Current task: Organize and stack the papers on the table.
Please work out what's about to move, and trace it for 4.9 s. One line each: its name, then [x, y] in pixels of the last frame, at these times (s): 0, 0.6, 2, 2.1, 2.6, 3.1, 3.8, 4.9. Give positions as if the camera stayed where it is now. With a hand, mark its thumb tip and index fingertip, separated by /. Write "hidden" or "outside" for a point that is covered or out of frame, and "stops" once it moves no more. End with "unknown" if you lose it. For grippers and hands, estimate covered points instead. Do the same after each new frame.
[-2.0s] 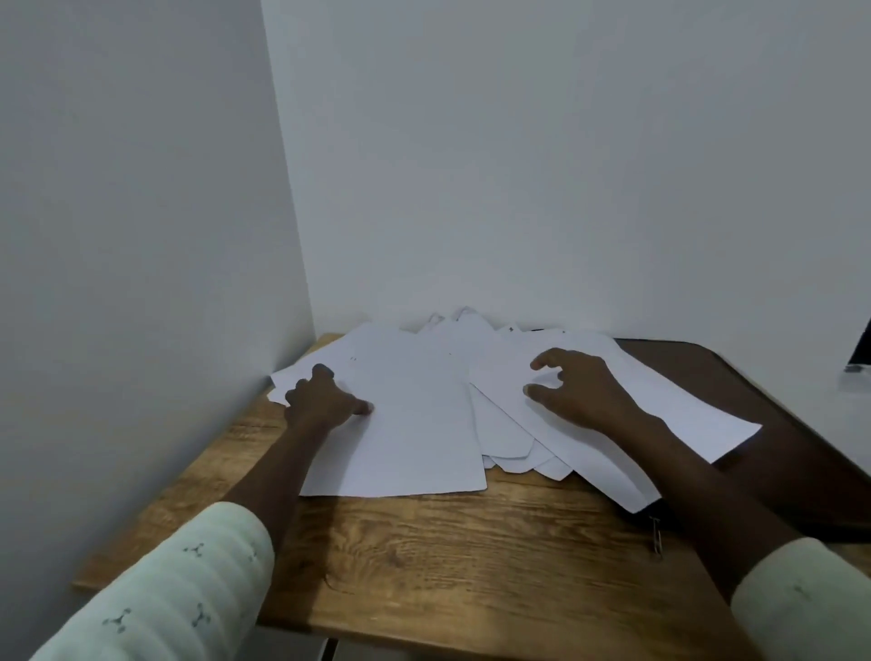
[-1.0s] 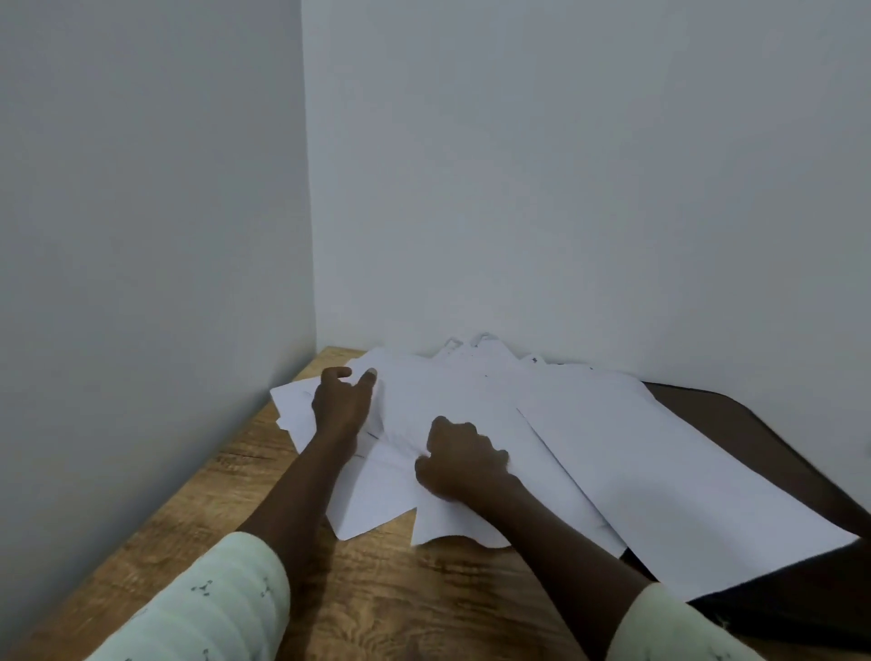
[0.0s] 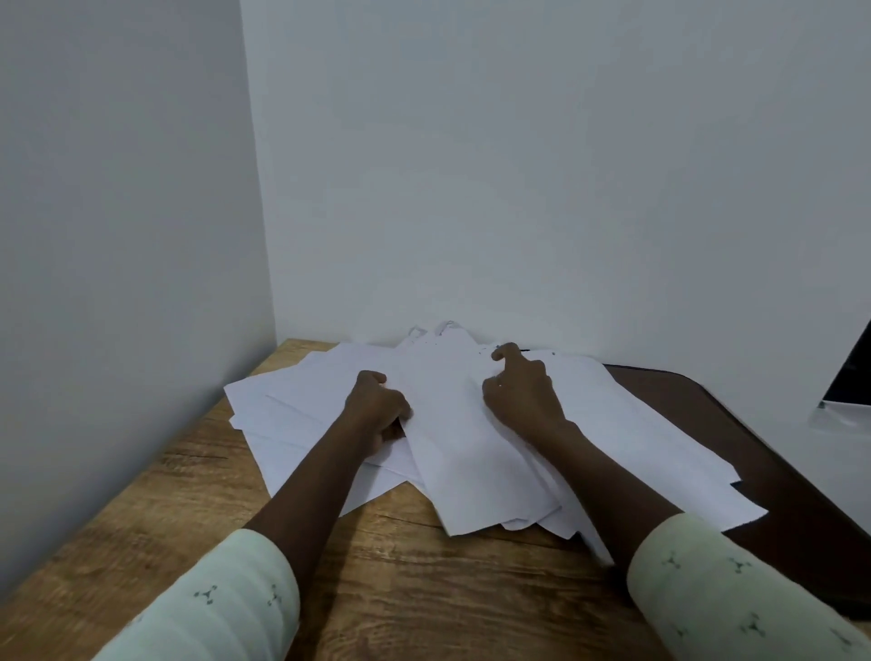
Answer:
stack of white papers: [456, 429] [453, 436] [411, 409] [418, 418] [465, 429] [472, 372] [467, 338] [382, 422]
left hand: [408, 418]/[388, 382] [393, 393]/[345, 368] [328, 320]/[357, 372] [351, 354]/[341, 381] [401, 435]/[405, 419] [424, 392]/[438, 362] [448, 318]/[426, 288] [327, 414]/[329, 390]
right hand: [500, 383]/[495, 359] [471, 464]/[481, 407] [480, 416]/[433, 409] [480, 420]/[456, 427] [555, 430]/[560, 384] [524, 380]/[520, 366] [503, 325]/[514, 303] [491, 372]/[527, 373]

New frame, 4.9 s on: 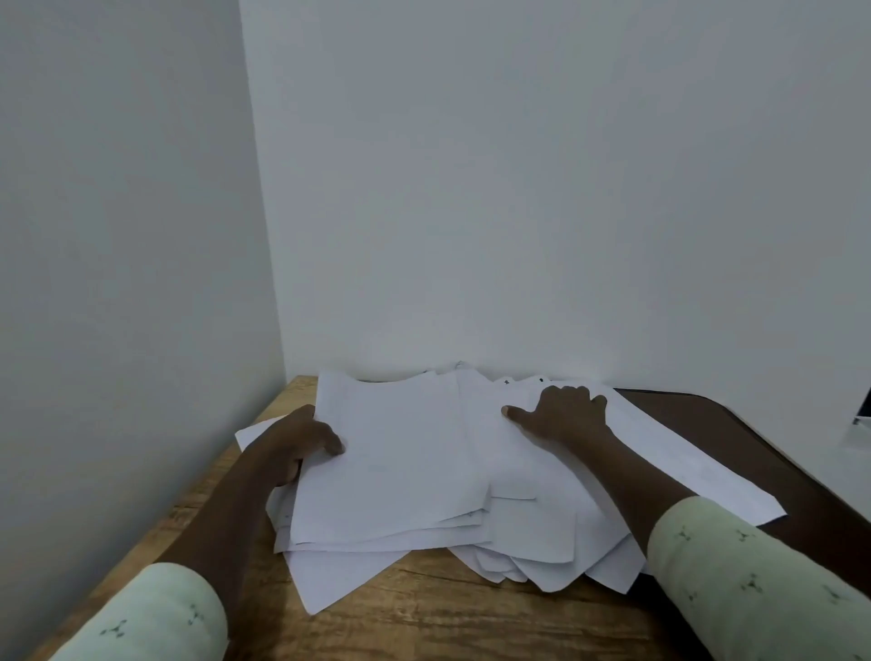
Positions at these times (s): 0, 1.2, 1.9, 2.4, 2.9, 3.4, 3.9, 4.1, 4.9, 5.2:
stack of white papers: [397, 461] [487, 494] [514, 432] [497, 439] [491, 411] [515, 243] [491, 309] [481, 299] [481, 353] [490, 310]
left hand: [340, 456]/[341, 429] [423, 470]/[410, 428] [457, 415]/[452, 408] [434, 409]/[425, 377] [429, 395]/[412, 343] [460, 278]/[402, 219] [420, 286]/[388, 262] [447, 319]/[408, 287] [446, 397]/[423, 352] [443, 331]/[413, 290]
right hand: [507, 403]/[544, 402] [567, 420]/[566, 439] [572, 432]/[556, 413] [628, 370]/[591, 379] [609, 377]/[587, 373] [581, 284]/[589, 262] [562, 309]/[545, 301] [543, 358]/[543, 339] [527, 387]/[526, 352] [541, 329]/[546, 306]

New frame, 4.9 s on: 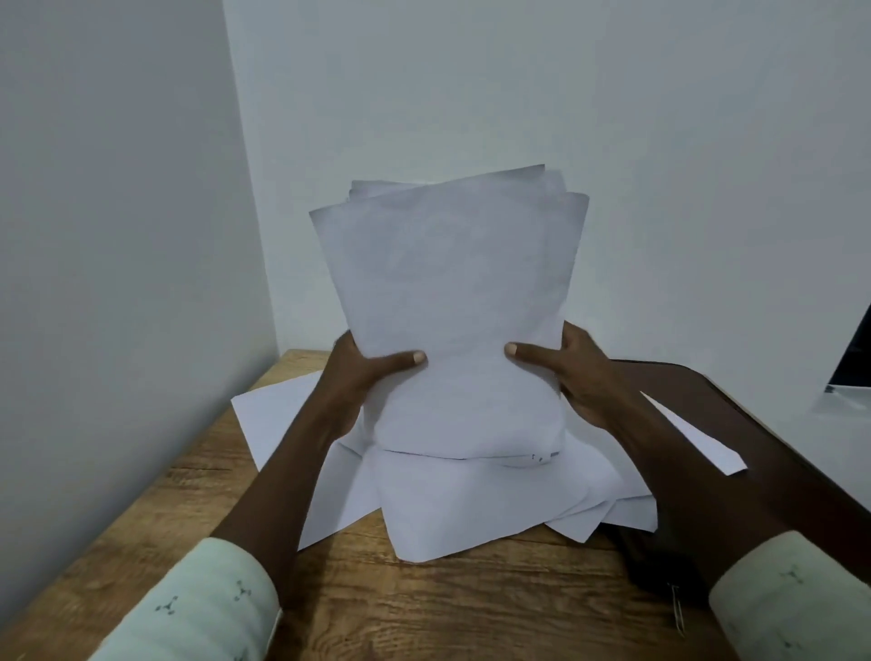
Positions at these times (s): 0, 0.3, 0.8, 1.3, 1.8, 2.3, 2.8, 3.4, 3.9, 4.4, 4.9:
stack of white papers: [460, 320] [468, 278] [481, 258] [349, 365] [376, 437] [403, 440] [408, 459] [417, 421] [393, 387] [301, 426] [353, 447]
left hand: [425, 360]/[406, 321] [422, 297]/[394, 260] [412, 321]/[402, 289] [328, 396]/[335, 392] [328, 437]/[332, 409] [340, 434]/[313, 381] [322, 438]/[313, 385] [362, 393]/[342, 379] [330, 386]/[345, 362] [261, 396]/[274, 389] [299, 433]/[305, 407]
right hand: [503, 351]/[505, 320] [515, 295]/[522, 274] [520, 310]/[522, 287] [497, 385]/[518, 390] [490, 402]/[536, 375] [509, 385]/[540, 402] [492, 392]/[527, 363] [499, 323]/[494, 300] [468, 330]/[440, 354] [485, 425]/[518, 399] [452, 422]/[465, 416]

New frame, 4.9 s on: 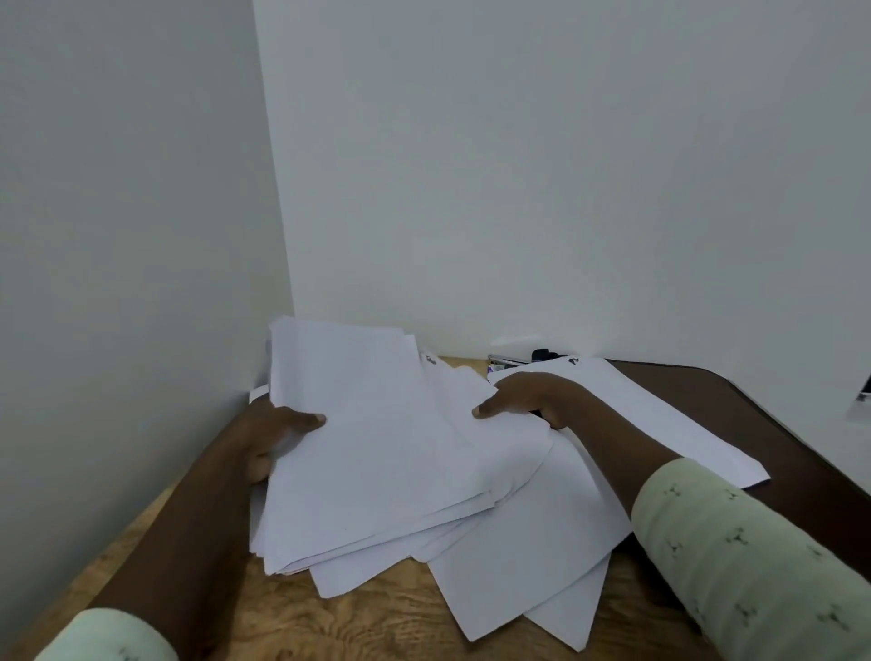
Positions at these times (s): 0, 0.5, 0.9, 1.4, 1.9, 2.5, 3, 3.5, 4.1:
stack of white papers: [374, 443] [370, 414] [483, 403] [516, 405] [603, 210] [322, 477] [335, 483] [422, 448] [436, 456]
single white sheet: [653, 423] [653, 423] [653, 423] [653, 423] [653, 423] [653, 423] [653, 423] [653, 423] [616, 429]
left hand: [323, 427]/[328, 402] [311, 392]/[324, 375] [414, 361]/[395, 329] [451, 359]/[459, 337] [475, 261]/[513, 248] [272, 427]/[266, 425] [286, 436]/[279, 414] [364, 411]/[360, 390] [385, 414]/[381, 386]
right hand: [472, 420]/[484, 415] [524, 355]/[522, 323] [563, 304]/[522, 327] [542, 367]/[537, 330] [668, 190]/[670, 111] [415, 429]/[447, 426] [364, 441]/[389, 426] [474, 366]/[490, 363] [624, 400]/[639, 390]

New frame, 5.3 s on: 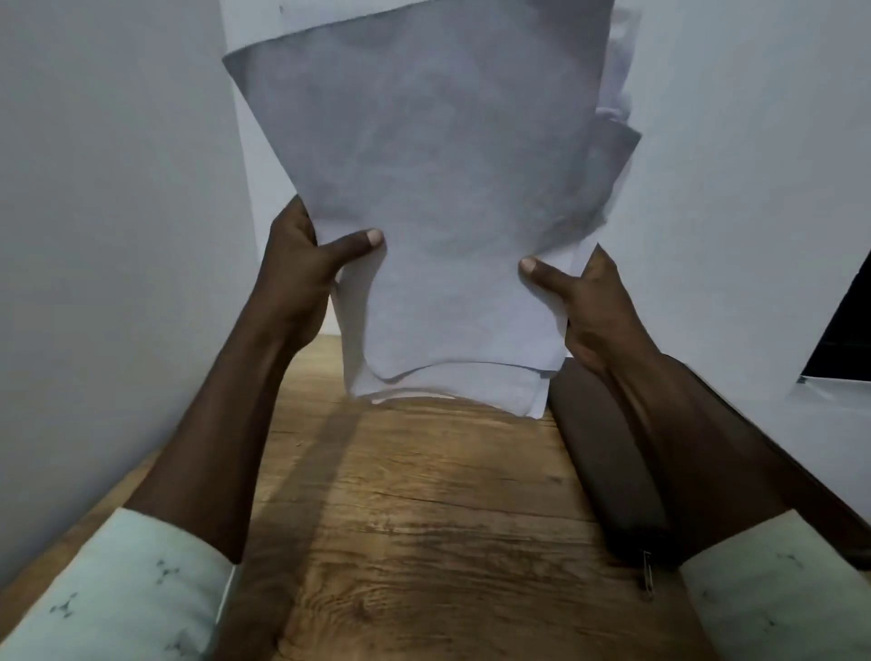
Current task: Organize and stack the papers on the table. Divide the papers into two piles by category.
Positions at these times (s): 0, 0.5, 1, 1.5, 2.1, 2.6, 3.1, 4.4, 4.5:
stack of white papers: [442, 211] [443, 293] [439, 386] [429, 310] [447, 320] [460, 309] [458, 410] [466, 446] [467, 446]
left hand: [377, 240]/[360, 188] [411, 331]/[387, 292] [415, 387]/[400, 334] [398, 338]/[402, 316] [393, 313]/[394, 281] [410, 311]/[392, 274] [401, 341]/[415, 329] [408, 383]/[416, 369] [407, 379]/[414, 366]
right hand: [521, 266]/[530, 235] [483, 337]/[499, 311] [477, 369]/[498, 331] [396, 394]/[388, 363] [507, 311]/[496, 296] [501, 323]/[505, 303] [505, 370]/[491, 349] [533, 374]/[533, 374] [537, 371]/[532, 372]

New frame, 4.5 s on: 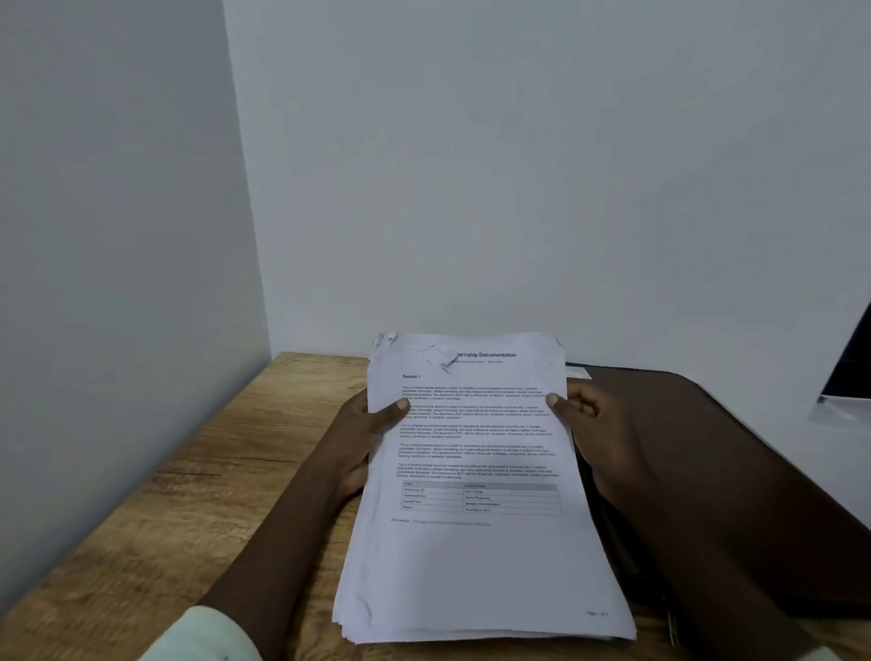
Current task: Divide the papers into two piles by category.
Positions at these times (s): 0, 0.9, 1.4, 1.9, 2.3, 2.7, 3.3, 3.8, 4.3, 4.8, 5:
stack of white papers: [476, 477] [462, 490] [414, 504] [422, 488] [419, 489] [412, 501] [398, 558] [385, 603] [412, 605] [428, 522] [425, 516]
printed sheets with title page: hidden [502, 457] [529, 444] [574, 442] [574, 450] [535, 453] [504, 456] [497, 474] [510, 447] [594, 486] [603, 492]
left hand: [413, 406]/[420, 392] [407, 398]/[415, 387] [402, 404]/[372, 367] [370, 386]/[373, 390] [396, 394]/[403, 391] [410, 388]/[417, 383] [417, 380]/[426, 368] [419, 382]/[429, 375] [390, 363]/[407, 370] [421, 423]/[389, 407] [421, 426]/[388, 427]
right hand: [549, 397]/[543, 398] [551, 398]/[550, 389] [589, 389]/[587, 379] [612, 397]/[597, 382] [613, 392]/[599, 377] [589, 395]/[573, 380] [558, 380]/[563, 369] [547, 395]/[543, 380] [574, 387]/[572, 372] [633, 411]/[626, 392] [639, 415]/[633, 394]

